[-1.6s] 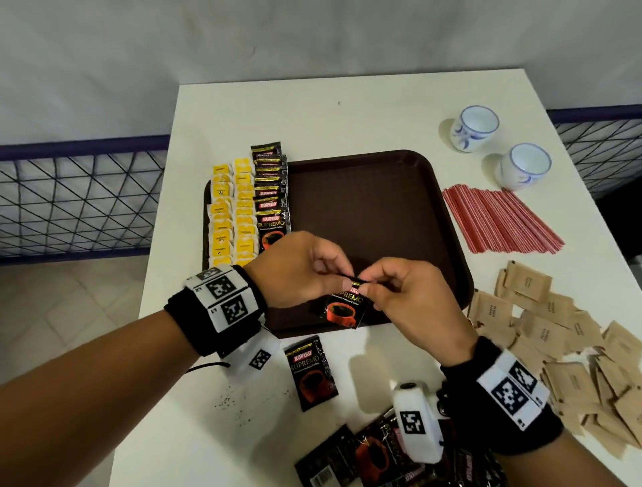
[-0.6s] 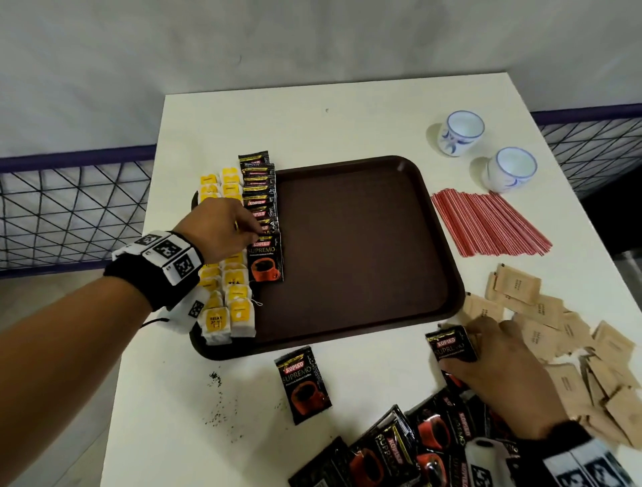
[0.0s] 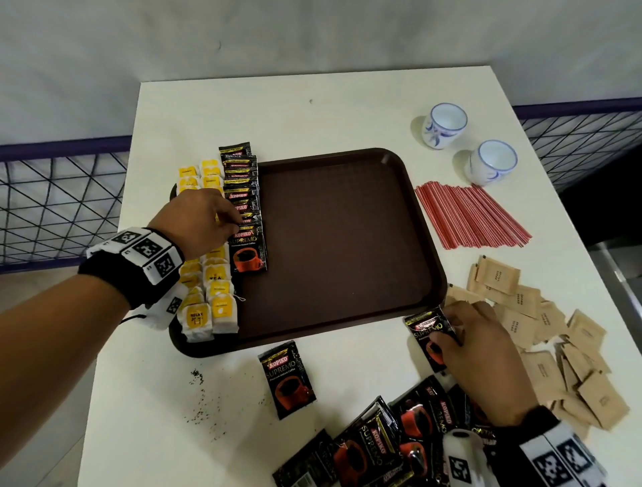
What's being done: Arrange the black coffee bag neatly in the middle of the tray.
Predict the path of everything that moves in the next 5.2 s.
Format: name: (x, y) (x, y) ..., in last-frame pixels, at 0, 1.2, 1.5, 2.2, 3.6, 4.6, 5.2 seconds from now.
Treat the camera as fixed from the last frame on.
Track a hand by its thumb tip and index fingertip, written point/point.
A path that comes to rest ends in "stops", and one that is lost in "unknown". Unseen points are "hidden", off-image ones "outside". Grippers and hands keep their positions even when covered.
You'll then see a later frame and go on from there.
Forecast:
black coffee sachet: (433, 337) (328, 296) (284, 251) (247, 276) (250, 266) stops
left hand: (237, 224)/(242, 220) (321, 274)/(325, 267) (276, 255)/(280, 252) (238, 255)/(247, 248) (240, 242)/(249, 237) (237, 236)/(247, 234) (282, 331)/(290, 313)
right hand: (437, 335)/(439, 314) (344, 284)/(341, 287) (295, 337)/(318, 330) (280, 347)/(300, 332) (263, 233)/(263, 241) (273, 243)/(261, 247) (331, 288)/(332, 295)

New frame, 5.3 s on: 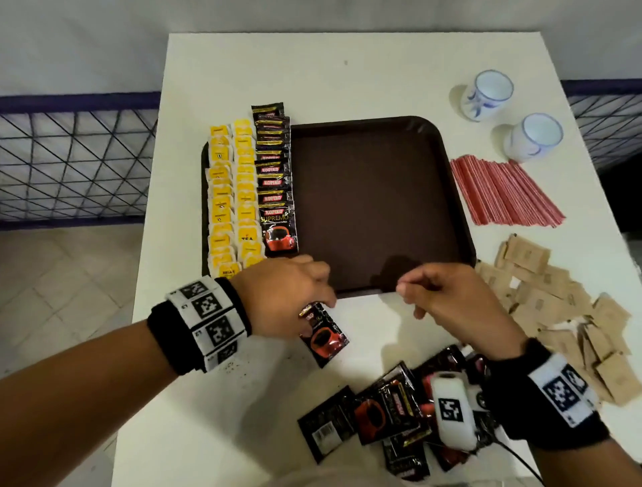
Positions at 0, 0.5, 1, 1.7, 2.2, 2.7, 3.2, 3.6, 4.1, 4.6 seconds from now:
black coffee sachet: (323, 334) (323, 347) (320, 297) (289, 234) (290, 239) (282, 242) hidden hidden hidden hidden
black coffee sachet: (386, 405) (388, 410) (382, 382) (400, 357) (395, 351) (391, 346) (347, 315) (337, 308) (288, 239) (289, 256)
black coffee sachet: (329, 423) (329, 423) (329, 423) (329, 423) (329, 423) (329, 423) (329, 423) (329, 423) (328, 377) (322, 374)
left hand: (314, 329)/(332, 304) (313, 346)/(330, 326) (318, 297)/(337, 295) (285, 209)/(303, 201) (288, 217)/(297, 212) (280, 217)/(290, 210) (358, 289)/(370, 252) (336, 275)/(348, 268) (282, 215)/(291, 211) (285, 232)/(295, 228)
right hand: (398, 286)/(397, 288) (394, 414)/(385, 365) (393, 375)/(393, 365) (410, 348)/(407, 346) (405, 344)/(403, 318) (392, 328)/(390, 315) (345, 291)/(353, 281) (337, 281)/(350, 270) (337, 409)/(323, 342) (350, 361)/(319, 342)

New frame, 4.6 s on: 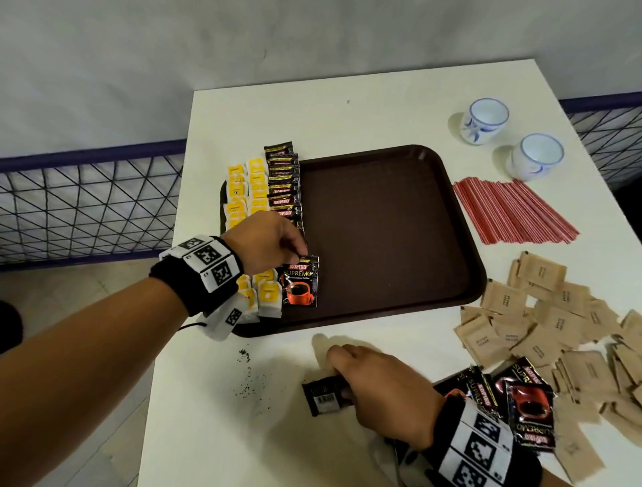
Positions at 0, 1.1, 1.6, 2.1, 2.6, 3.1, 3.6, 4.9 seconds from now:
black coffee sachet: (329, 395) (334, 346) (295, 276) (297, 290) stops
black coffee sachet: (416, 429) (416, 429) (416, 429) (416, 429) (416, 429) (416, 429) (424, 429) (351, 194)
black coffee sachet: hidden hidden hidden hidden hidden (463, 404) (449, 401) (455, 379)
left hand: (296, 259)/(305, 255) (338, 306)/(353, 300) (285, 255)/(294, 247) (294, 269)/(303, 263) (295, 267)/(303, 262) (352, 312)/(351, 306) (424, 440)/(420, 376) (336, 195)/(348, 187)
right hand: (362, 385)/(330, 366) (352, 322)/(333, 315) (361, 286)/(345, 261) (332, 285)/(322, 258) (322, 282)/(316, 253) (433, 340)/(430, 318) (437, 408)/(422, 376) (471, 423)/(458, 376)

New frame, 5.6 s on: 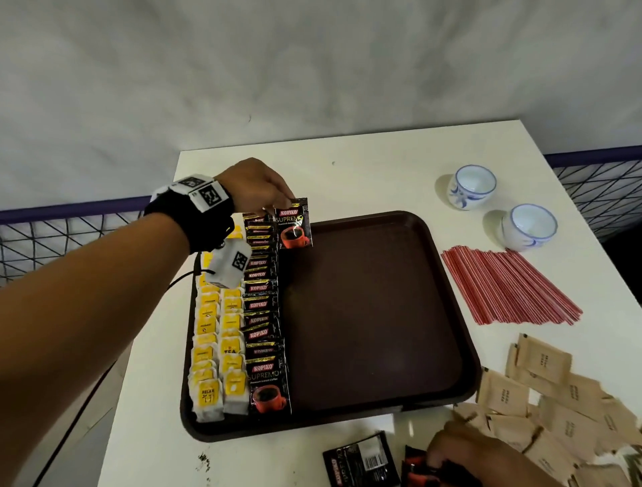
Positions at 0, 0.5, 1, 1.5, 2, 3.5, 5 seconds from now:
black coffee sachet: (419, 432) (402, 378) (378, 371) (363, 332) (336, 299) (290, 238) (294, 237)
black coffee sachet: (361, 462) (361, 462) (361, 462) (361, 462) (361, 462) (349, 476) (355, 441)
left hand: (289, 201)/(292, 201) (286, 203)/(297, 202) (279, 202)/(290, 204) (317, 221)/(325, 216) (335, 271)/(348, 265) (290, 211)/(294, 209) (291, 211)/(292, 200)

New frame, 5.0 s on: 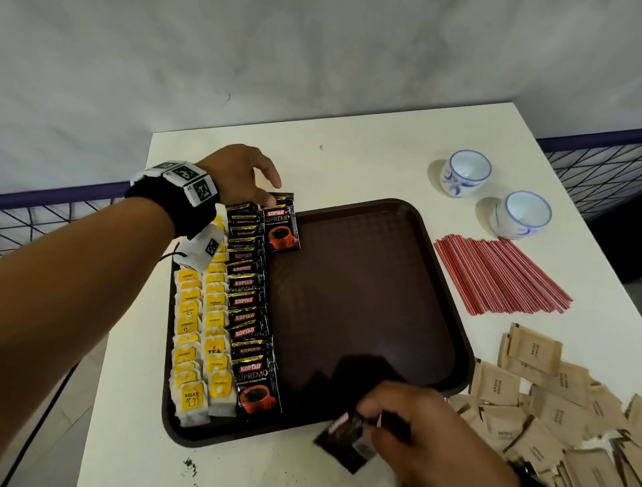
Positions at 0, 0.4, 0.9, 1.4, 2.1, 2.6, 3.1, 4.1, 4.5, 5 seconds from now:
black coffee sachet: (348, 440) (343, 332) (350, 306) (290, 234) (282, 239) (283, 241) (283, 241) hidden hidden hidden
black coffee sachet: (432, 474) (432, 474) (432, 474) (432, 474) (437, 483) (444, 472) (368, 344) (283, 257) stops
left hand: (277, 200)/(278, 188) (329, 273)/(338, 274) (338, 285)/(344, 283) (278, 210)/(292, 210) (275, 204)/(283, 204) (277, 200)/(285, 201) (368, 317)/(379, 303) (278, 233)/(283, 230) (272, 230)/(277, 228) (269, 223)/(273, 221)
right hand: (364, 430)/(355, 417) (357, 332)/(363, 334) (369, 319)/(357, 314) (422, 382)/(416, 381) outside/(432, 443) outside/(440, 477) (379, 349)/(381, 330) (309, 248)/(303, 239) (308, 247)/(295, 241) (324, 248)/(318, 235)

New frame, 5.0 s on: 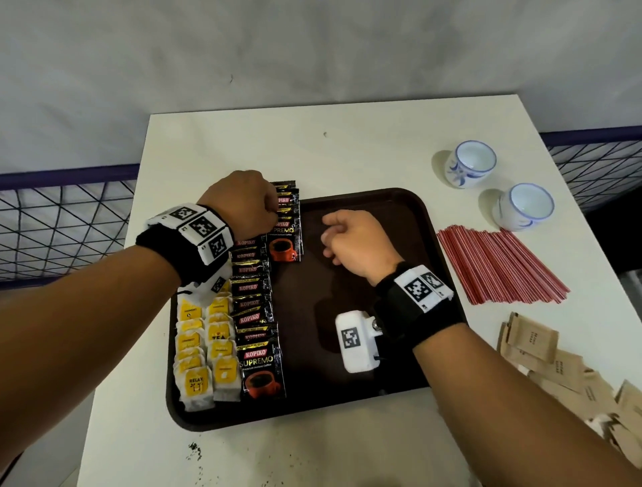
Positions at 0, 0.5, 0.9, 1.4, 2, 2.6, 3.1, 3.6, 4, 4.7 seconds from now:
black coffee sachet: outside outside outside outside (387, 407) (358, 369) (291, 248) (287, 252) (290, 271) hidden
black coffee sachet: outside outside outside (451, 474) (430, 448) (394, 375) (351, 314) (343, 315) (334, 297) (289, 265)
left hand: (273, 210)/(277, 208) (367, 391)/(358, 381) outside outside/(374, 481) (383, 417)/(373, 429) (354, 355)/(364, 354) (285, 226)/(294, 217) (288, 227)/(299, 224) (326, 270)/(336, 258) (289, 243)/(292, 237)
right hand: (329, 236)/(323, 223) outside/(439, 453) outside (461, 483)/outside (423, 429)/(434, 431) (372, 346)/(373, 351) (349, 283)/(346, 290) (345, 315)/(347, 299) (334, 292)/(339, 280) (497, 438)/(506, 419)

